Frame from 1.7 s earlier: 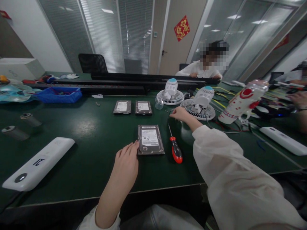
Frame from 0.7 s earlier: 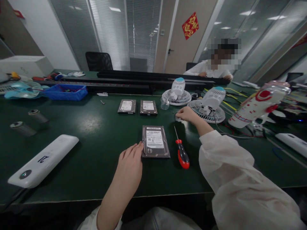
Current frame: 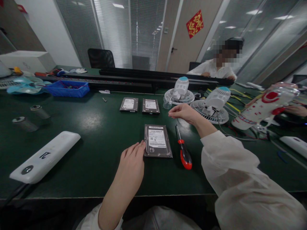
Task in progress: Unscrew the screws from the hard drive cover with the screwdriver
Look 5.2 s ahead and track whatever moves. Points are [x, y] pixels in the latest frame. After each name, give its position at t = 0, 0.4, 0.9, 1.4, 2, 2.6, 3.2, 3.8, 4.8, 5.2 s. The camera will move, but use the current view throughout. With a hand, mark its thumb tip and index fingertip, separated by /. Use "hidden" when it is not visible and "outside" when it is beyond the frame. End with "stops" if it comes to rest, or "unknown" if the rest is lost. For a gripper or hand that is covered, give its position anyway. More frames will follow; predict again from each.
red and black screwdriver: [184, 153] [184, 153] [184, 153] [184, 153] [184, 153] [184, 153] [184, 153] [184, 153] [183, 152] [226, 114]
small screw: [169, 116] [147, 122] [145, 124] stops
left hand: [138, 156]/[146, 145] [137, 156]/[146, 144] [138, 155]/[146, 145] [138, 155]/[146, 144] [138, 155]/[146, 145] [138, 155]/[146, 144] [138, 156]/[146, 144] [138, 156]/[146, 145] [137, 155]/[144, 145] [131, 157]/[139, 141]
right hand: [165, 113]/[166, 114] [148, 123]/[147, 122] [145, 124]/[144, 124] [145, 125]/[144, 126] [144, 124]/[144, 124] [145, 125]/[145, 124] [145, 124]/[145, 124] [144, 123]/[144, 123] [179, 160]/[178, 146] [235, 109]/[231, 99]

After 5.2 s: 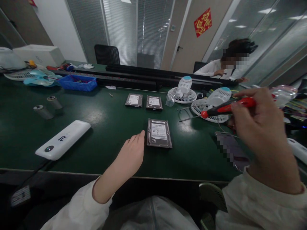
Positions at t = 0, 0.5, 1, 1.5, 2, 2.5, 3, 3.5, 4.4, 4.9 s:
red and black screwdriver: [223, 110] [182, 84] [174, 88] [173, 90] [171, 92] [171, 91] [171, 94] [172, 95] stops
left hand: [136, 145]/[143, 132] [143, 117]/[147, 117] [147, 120]/[151, 120] [150, 124]/[156, 122] [151, 124]/[154, 123] stops
right hand: [231, 105]/[228, 96] [177, 84]/[184, 73] [169, 90]/[173, 80] [168, 91]/[174, 85] [166, 94]/[171, 87] [168, 91]/[166, 80] [173, 85]/[169, 85] [175, 93]/[172, 85] [173, 93]/[172, 89] [174, 92]/[172, 90]

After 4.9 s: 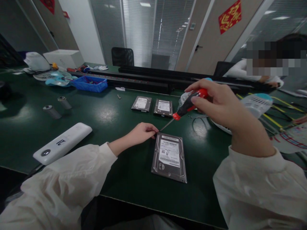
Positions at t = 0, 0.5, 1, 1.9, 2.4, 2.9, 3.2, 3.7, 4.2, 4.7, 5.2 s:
right hand: [189, 99]/[185, 96] [185, 98]/[187, 96] [190, 100]/[186, 92] [190, 101]/[190, 94] [188, 95]/[192, 95] [187, 98]/[192, 96] [184, 103]/[192, 97] [181, 101]/[188, 92] [186, 102]/[184, 92] [187, 103]/[185, 92] [181, 100]/[181, 90]

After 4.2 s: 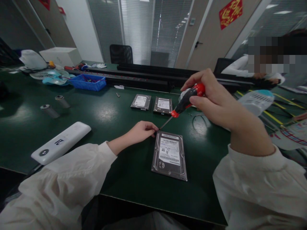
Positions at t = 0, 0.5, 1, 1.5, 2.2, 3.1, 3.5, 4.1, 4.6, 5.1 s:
right hand: [186, 99]/[184, 89] [186, 100]/[184, 89] [181, 97]/[180, 87] [180, 97]/[182, 89] [182, 98]/[184, 91] [181, 96]/[184, 87] [182, 95]/[185, 88] [184, 104]/[181, 86] [183, 99]/[185, 90] [182, 98]/[186, 91]

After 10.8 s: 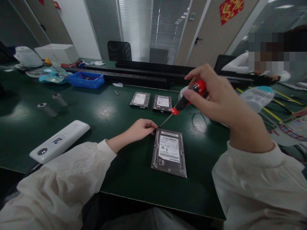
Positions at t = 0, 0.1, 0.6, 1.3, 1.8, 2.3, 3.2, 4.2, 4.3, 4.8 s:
right hand: [183, 93]/[184, 82] [185, 99]/[184, 84] [185, 98]/[181, 82] [181, 93]/[185, 77] [186, 92]/[184, 84] [183, 98]/[183, 86] [182, 101]/[179, 83] [180, 97]/[183, 83] [179, 94]/[184, 85] [181, 94]/[184, 86]

